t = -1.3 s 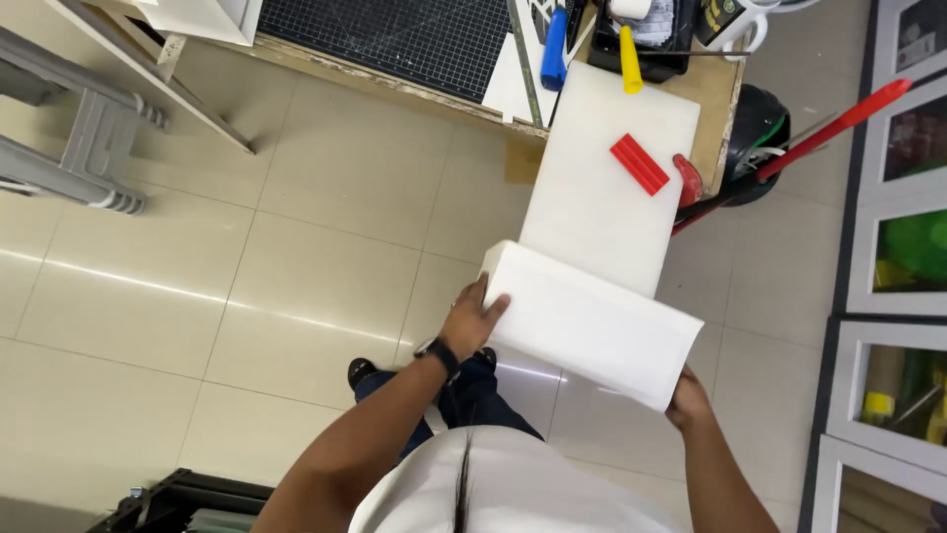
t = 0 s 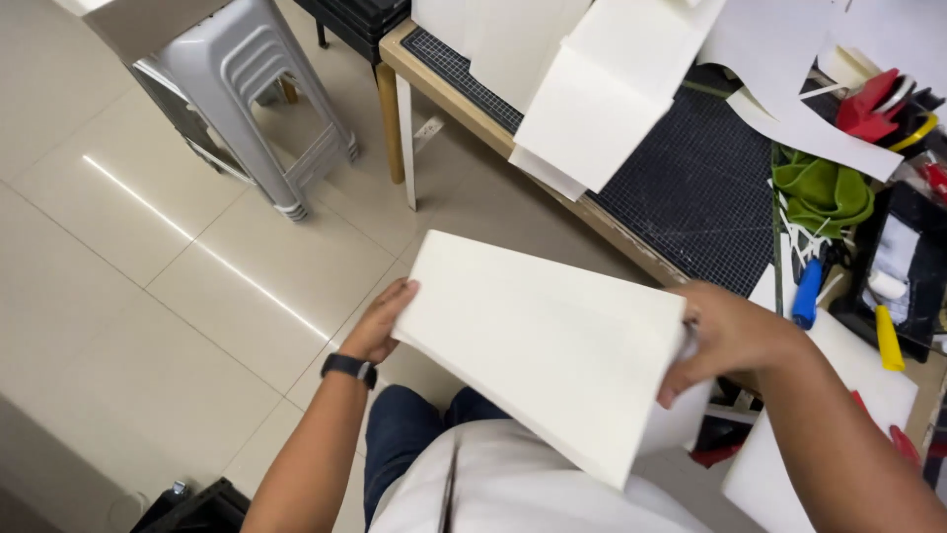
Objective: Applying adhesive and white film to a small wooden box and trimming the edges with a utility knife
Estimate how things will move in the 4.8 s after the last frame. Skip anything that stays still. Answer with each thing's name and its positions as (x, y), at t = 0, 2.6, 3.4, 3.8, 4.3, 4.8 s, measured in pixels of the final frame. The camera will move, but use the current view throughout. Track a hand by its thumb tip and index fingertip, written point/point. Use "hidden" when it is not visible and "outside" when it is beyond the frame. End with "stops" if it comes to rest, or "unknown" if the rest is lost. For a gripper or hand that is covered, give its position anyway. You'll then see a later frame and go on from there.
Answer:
open box with bare beige sides: hidden outside outside (274, 103) (529, 316) (628, 475)
left hand: (414, 290)/(425, 291) outside outside (209, 94)/(228, 126) (496, 241)/(492, 256) (559, 403)/(652, 395)
right hand: (665, 413)/(638, 357) outside (95, 7)/outside (296, 105)/(303, 89) (567, 325)/(571, 339) (712, 523)/outside

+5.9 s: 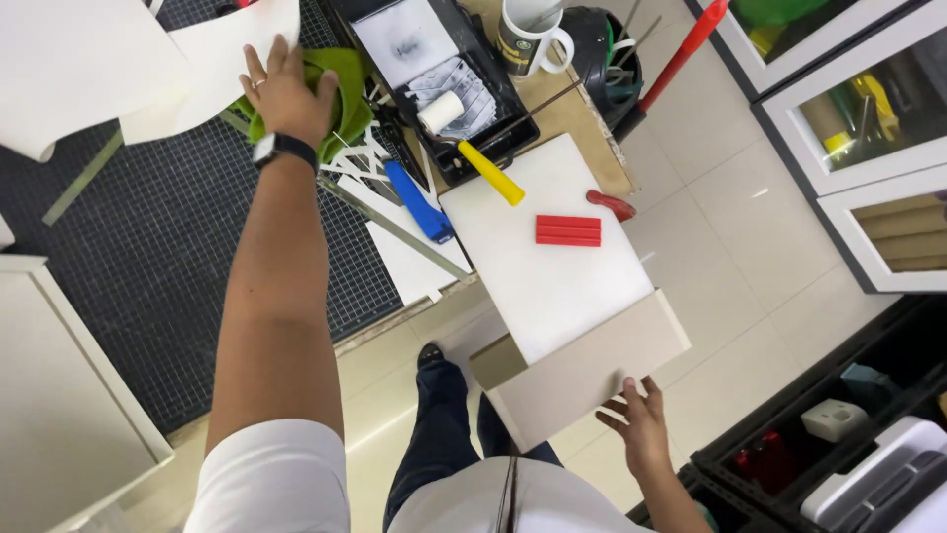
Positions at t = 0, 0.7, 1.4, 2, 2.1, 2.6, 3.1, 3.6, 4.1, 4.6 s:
open box with bare beige sides: (580, 370) (653, 349) (653, 349) (606, 383) (603, 374) (576, 399) (603, 366) (578, 369) (577, 369) (584, 364)
rectangular white film sheet: (210, 74) (488, 320) (567, 341) (324, 267) (277, 267) (219, 262) (233, 280) stops
small roller with yellow handle: (471, 152) (471, 152) (471, 152) (471, 152) (471, 152) (471, 152) (471, 152) (467, 134) (435, 63) (431, 6)
left hand: (332, 76)/(302, 42) (566, 430)/(578, 421) (512, 414)/(495, 407) (287, 389)/(288, 402) (256, 380)/(254, 389) (261, 371)/(239, 393) (569, 417)/(513, 361) (572, 420)/(525, 353) (565, 428)/(524, 352) (456, 184)/(431, 132)
right hand: (631, 380)/(643, 376) (581, 332)/(581, 318) (669, 315)/(677, 303) (534, 422)/(517, 411) (480, 438)/(460, 421) (605, 389)/(579, 371) (648, 322)/(641, 304) (483, 167)/(471, 134) (420, 59)/(421, 50) (415, 19)/outside

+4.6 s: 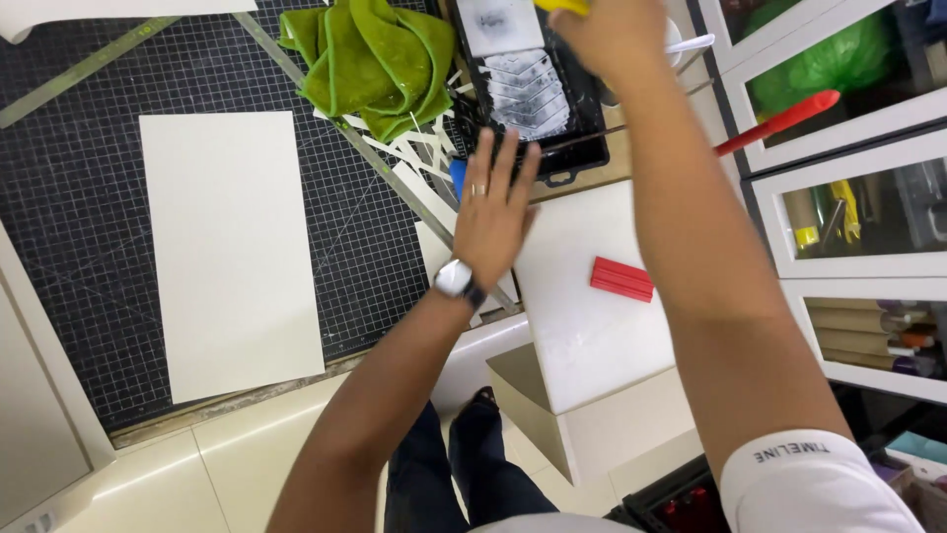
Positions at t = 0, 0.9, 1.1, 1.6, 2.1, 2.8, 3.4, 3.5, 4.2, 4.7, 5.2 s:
open box with bare beige sides: (607, 419) (607, 419) (607, 419) (607, 419) (607, 419) (619, 405) (623, 404) (622, 401) stops
small roller with yellow handle: (550, 4) (533, 31) (557, 99) (550, 105) (657, 198) (686, 373) (656, 375) (641, 411) (601, 453) (583, 421) (589, 467)
left hand: (531, 203)/(535, 144) (546, 204)/(548, 190) (543, 206)/(548, 196) (535, 206)/(546, 198) (550, 399)/(539, 398) (600, 476)/(550, 401) (603, 478)/(551, 402) (602, 476)/(548, 399) (589, 482)/(547, 397) (578, 476)/(546, 395) (576, 473)/(546, 392)
right hand: (552, 15)/outside (551, 39)/(547, 24) (586, 99)/(576, 92) (604, 110)/(585, 116) (743, 270)/(738, 228) (747, 453)/(748, 427) (713, 460)/(714, 434) (699, 502)/(695, 474) outside/(642, 522) (622, 525)/(620, 490) outside

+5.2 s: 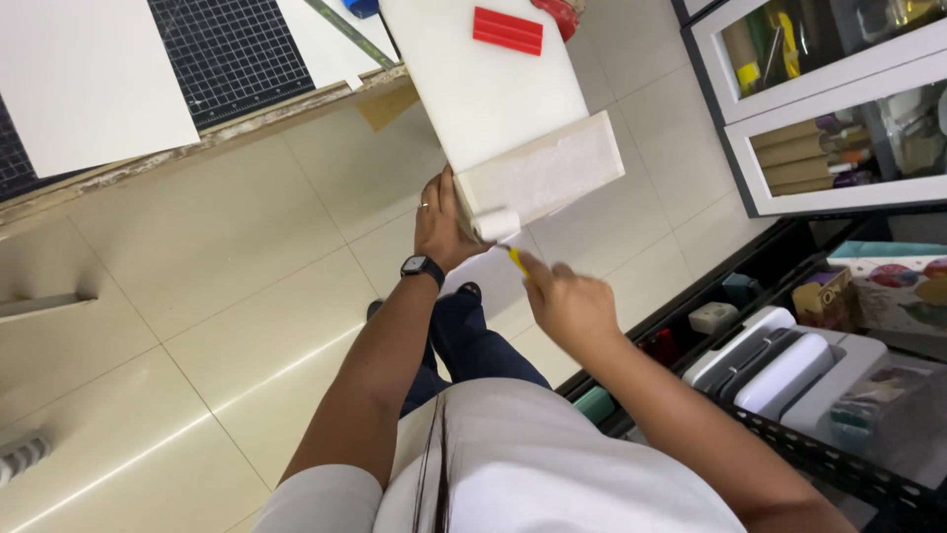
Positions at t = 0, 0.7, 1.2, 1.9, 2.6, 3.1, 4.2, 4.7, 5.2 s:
small roller with yellow handle: (513, 253) (519, 260) (590, 231) (542, 225) (672, 161) (679, 158) (600, 147) (574, 160) (629, 126)
left hand: (492, 245)/(448, 165) (495, 246)/(450, 167) (498, 247)/(449, 168) (501, 243)/(452, 164) (507, 241)/(455, 164) (507, 241)/(452, 166) (496, 239)/(458, 169) (488, 234)/(455, 171) (468, 237)/(458, 170)
right hand: (530, 285)/(525, 261) (536, 289)/(530, 266) (625, 244)/(606, 238) (566, 219)/(547, 226) (704, 157)/(680, 157) (708, 157)/(687, 156) (624, 142)/(608, 145) (600, 156)/(584, 158) (653, 126)/(635, 123)

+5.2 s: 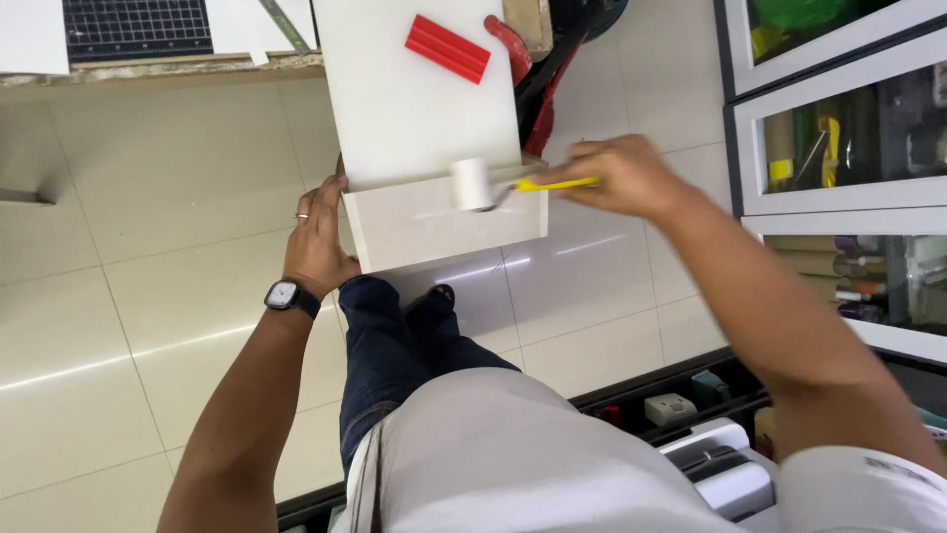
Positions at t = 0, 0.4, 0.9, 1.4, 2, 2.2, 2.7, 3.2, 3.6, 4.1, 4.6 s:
rectangular white film sheet: (30, 36) (30, 36) (30, 36) (30, 36) (30, 36) (30, 36) (30, 36) outside outside (196, 84) (403, 152)
small roller with yellow handle: (521, 185) (590, 181) (425, 239) (582, 262) (530, 251) (413, 270) outside outside outside outside hidden
left hand: (352, 252)/(341, 179) (373, 256)/(343, 180) (376, 250)/(346, 181) (371, 255)/(344, 179) (376, 264)/(347, 178) (378, 259)/(344, 175) (314, 254)/(280, 162) (29, 37)/outside (9, 44)/outside outside (292, 204)/(277, 189)
right hand: (557, 194)/(532, 184) (624, 190)/(604, 175) (465, 241)/(437, 241) (591, 301)/(593, 273) (563, 257)/(541, 254) (450, 270)/(424, 270) outside outside (227, 70)/(213, 29) outside (509, 165)/(513, 156)

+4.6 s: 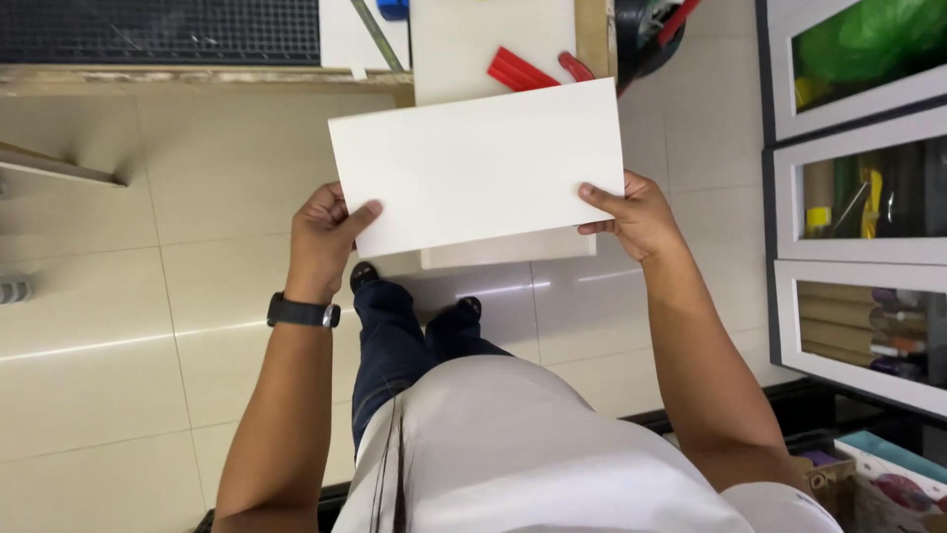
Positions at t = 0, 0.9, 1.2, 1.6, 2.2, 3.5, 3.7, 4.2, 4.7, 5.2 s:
rectangular white film sheet: (478, 167) (501, 218) (499, 216) (501, 217) (505, 217) (508, 218) (506, 221) (509, 220) (517, 225) (520, 222)
red plastic squeegee: (521, 73) (521, 73) (521, 73) (521, 73) (521, 73) (521, 73) (521, 73) (521, 73) (506, 93) (432, 187)
left hand: (379, 204)/(365, 190) (412, 252)/(402, 241) (411, 250)/(401, 240) (412, 246)/(399, 235) (434, 267)/(399, 254) (516, 258)/(517, 218) (496, 252)/(478, 207) (440, 239)/(408, 209) (426, 238)/(420, 221) (410, 239)/(419, 219)
right hand: (578, 187)/(580, 179) (600, 242)/(603, 248) (598, 239)/(601, 244) (597, 239)/(598, 244) (589, 254)/(592, 258) (527, 245)/(519, 221) (521, 236)/(537, 195) (534, 149)/(570, 112) (521, 108)/(513, 87) (430, 192)/(429, 180)

